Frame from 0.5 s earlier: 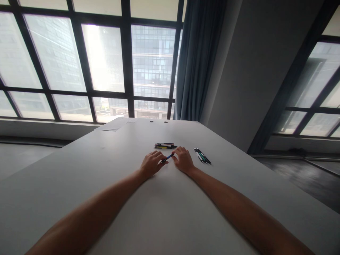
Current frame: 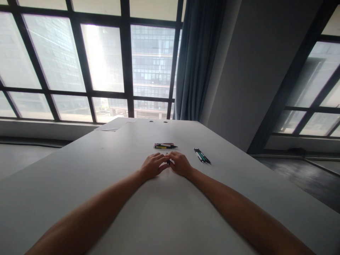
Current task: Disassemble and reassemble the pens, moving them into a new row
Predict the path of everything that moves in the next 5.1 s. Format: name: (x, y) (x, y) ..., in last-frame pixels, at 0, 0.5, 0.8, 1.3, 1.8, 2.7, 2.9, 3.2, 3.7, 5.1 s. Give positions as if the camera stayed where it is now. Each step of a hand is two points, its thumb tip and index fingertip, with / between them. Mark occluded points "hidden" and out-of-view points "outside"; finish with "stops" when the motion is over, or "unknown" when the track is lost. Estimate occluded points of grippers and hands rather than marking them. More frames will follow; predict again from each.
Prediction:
blue click pen: (168, 161) (169, 160) (167, 152) (165, 151) (164, 152) (164, 159) (164, 159) (164, 159) (165, 162) (163, 158)
left hand: (169, 166)/(170, 161) (170, 169)/(171, 162) (168, 165)/(169, 160) (161, 157)/(162, 155) (157, 155)/(158, 154) (165, 160)/(165, 159) (165, 160)/(165, 159) (165, 161)/(166, 160) (165, 162)/(166, 161) (160, 160)/(161, 159)
right hand: (169, 161)/(165, 158) (169, 160)/(166, 154) (170, 159)/(163, 150) (168, 161)/(161, 152) (174, 152)/(171, 148) (166, 158)/(167, 161) (166, 158)/(167, 161) (166, 158)/(166, 162) (167, 160)/(168, 162) (168, 159)/(166, 160)

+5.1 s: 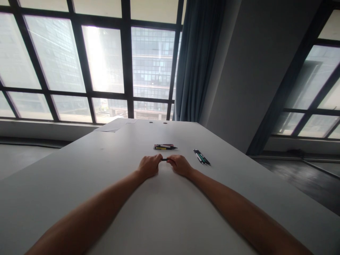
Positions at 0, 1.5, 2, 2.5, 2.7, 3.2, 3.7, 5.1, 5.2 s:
blue click pen: (163, 159) (162, 158) (162, 158) (161, 158) (161, 158) (161, 159) (161, 159) (150, 161) (149, 162)
right hand: (167, 160)/(166, 161) (168, 158)/(167, 158) (168, 160)/(166, 158) (169, 159)/(167, 157) (169, 159)/(169, 158) (175, 156)/(173, 155) (181, 154)/(181, 156) (166, 159)/(165, 161) (167, 159)/(166, 160)

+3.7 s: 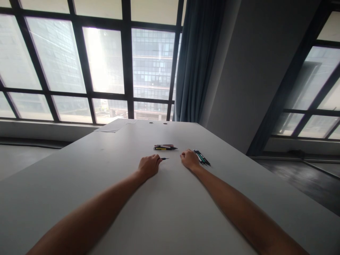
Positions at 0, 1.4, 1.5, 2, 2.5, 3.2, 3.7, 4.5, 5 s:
blue click pen: (161, 159) (151, 162) (149, 162) (148, 163) stops
right hand: (181, 155)/(182, 157) (166, 160)/(166, 162) (167, 160)/(166, 161) (173, 156)/(172, 157) (179, 156)/(179, 156) (178, 155)/(176, 154) (165, 161)/(164, 161) (170, 156)/(169, 158) (177, 154)/(176, 155)

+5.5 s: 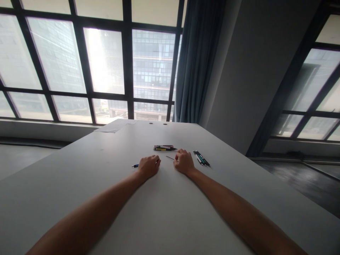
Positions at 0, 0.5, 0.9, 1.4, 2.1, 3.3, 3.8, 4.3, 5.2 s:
blue click pen: (146, 164) (146, 161) (151, 157) (157, 159) (161, 159) (162, 159) (160, 162) (160, 161) (155, 161)
left hand: (160, 160)/(159, 162) (157, 162)/(162, 156) (157, 162)/(166, 153) (161, 162)/(168, 157) (162, 162)/(160, 164) (160, 162)/(160, 162) (162, 163)/(162, 162) (158, 162)/(161, 161) (156, 161)/(160, 157)
right hand: (176, 160)/(176, 160) (174, 160)/(175, 158) (167, 162)/(168, 159) (165, 162)/(167, 162) (168, 162)/(170, 162) (168, 162)/(169, 161) (173, 158)/(173, 158) (173, 160)/(173, 161) (175, 157)/(173, 158)

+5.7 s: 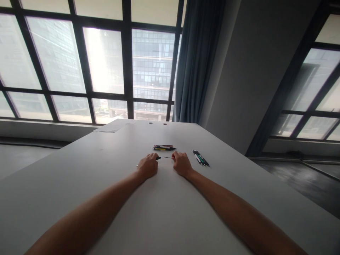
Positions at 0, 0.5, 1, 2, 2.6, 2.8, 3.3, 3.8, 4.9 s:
left hand: (155, 161)/(158, 158) (155, 161)/(158, 158) (163, 163)/(162, 161) (161, 161)/(162, 161) stops
right hand: (174, 158)/(172, 159) (174, 158)/(172, 159) (168, 158)/(165, 156) (176, 157)/(176, 158) (170, 158)/(169, 159) (170, 158)/(168, 159) (169, 159)/(168, 160) (167, 160)/(165, 161) (167, 159)/(166, 160)

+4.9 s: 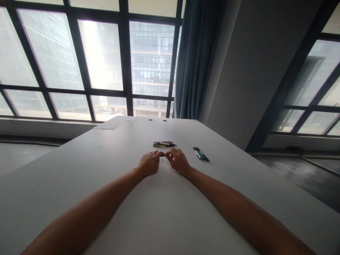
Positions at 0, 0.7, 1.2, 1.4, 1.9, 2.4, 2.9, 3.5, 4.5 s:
small pen tip cone: hidden hidden hidden (176, 151) (166, 157) (166, 157) (164, 158) (164, 156) hidden
right hand: (167, 155)/(166, 156) (173, 153)/(169, 149) (180, 152)/(180, 153) (176, 152)/(176, 153) (167, 158)/(166, 157) (167, 158)/(166, 157) stops

